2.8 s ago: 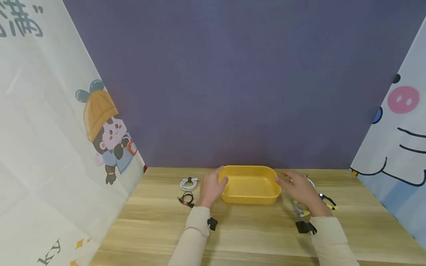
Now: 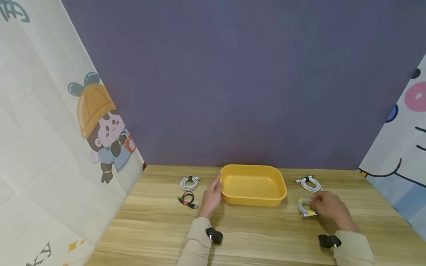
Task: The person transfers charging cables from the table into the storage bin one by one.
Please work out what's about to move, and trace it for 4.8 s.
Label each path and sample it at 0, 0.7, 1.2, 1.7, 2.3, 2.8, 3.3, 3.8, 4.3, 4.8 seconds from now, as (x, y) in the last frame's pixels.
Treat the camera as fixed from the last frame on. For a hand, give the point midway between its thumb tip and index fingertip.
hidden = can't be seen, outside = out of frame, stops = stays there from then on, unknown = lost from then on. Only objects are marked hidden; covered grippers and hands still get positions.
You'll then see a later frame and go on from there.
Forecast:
gray coiled cable with yellow tie: (307, 208) (302, 196) (299, 189) (295, 186) (287, 187) (286, 188) (283, 187) (281, 187) (277, 187) (274, 187)
right hand: (315, 205) (313, 194) (313, 189) (308, 186) (298, 187) (297, 188) (294, 187) (292, 187) (290, 187) (285, 186)

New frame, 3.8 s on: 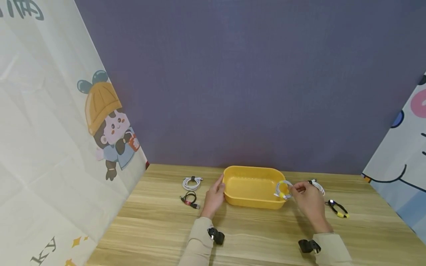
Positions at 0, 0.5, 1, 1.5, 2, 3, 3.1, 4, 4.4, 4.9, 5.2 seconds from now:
gray coiled cable with yellow tie: (284, 190) (280, 189) (277, 190) (276, 187) (274, 189) (274, 193) stops
right hand: (295, 190) (293, 190) (288, 189) (285, 185) (282, 188) (281, 190) (281, 190) (280, 189) (279, 184) (296, 176) (309, 180)

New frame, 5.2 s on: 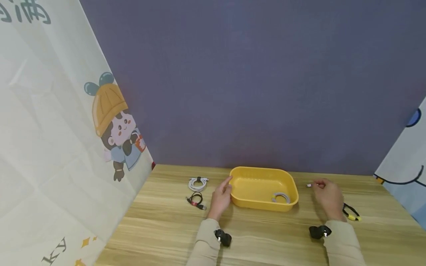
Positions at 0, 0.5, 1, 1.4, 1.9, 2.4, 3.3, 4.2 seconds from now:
white coiled cable with black tie: (324, 190) (324, 190) (316, 188) (316, 189) (316, 185) (315, 177) (293, 175) (283, 175)
right hand: (318, 185) (322, 191) (322, 195) (322, 196) (323, 192) (322, 183) (305, 180) (294, 181)

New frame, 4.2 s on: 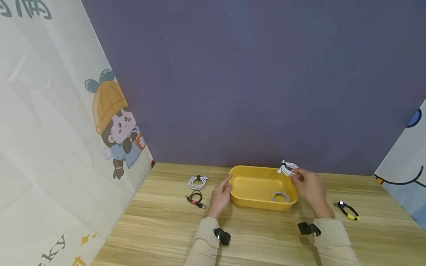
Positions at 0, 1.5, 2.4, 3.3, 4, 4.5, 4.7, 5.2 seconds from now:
white coiled cable with black tie: (288, 169) (274, 176) (271, 180) (272, 180) (267, 187) (268, 188) (269, 189) (271, 186)
right hand: (294, 175) (279, 182) (275, 185) (275, 183) (273, 192) (275, 193) (277, 195) (284, 192)

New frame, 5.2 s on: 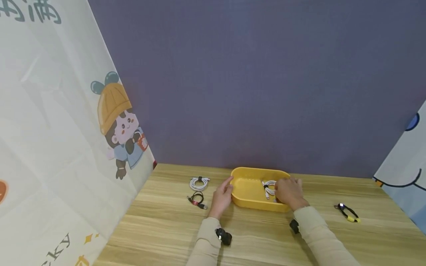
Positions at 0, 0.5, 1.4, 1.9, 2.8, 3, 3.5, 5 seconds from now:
right hand: (283, 194) (289, 185) (339, 188) (354, 193) unknown

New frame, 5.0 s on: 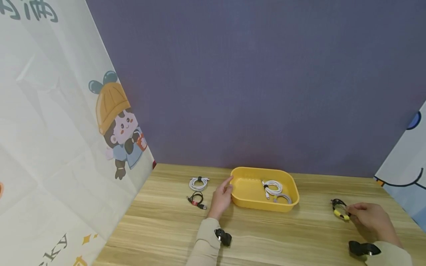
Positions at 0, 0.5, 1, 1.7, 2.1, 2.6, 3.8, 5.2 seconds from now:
black coiled cable with yellow tie: (341, 210) (337, 206) (334, 204) (329, 199) (326, 198) (322, 196) (312, 193) (299, 191)
right hand: (352, 214) (348, 207) (345, 203) (341, 197) (338, 195) (334, 194) (322, 191) (309, 190)

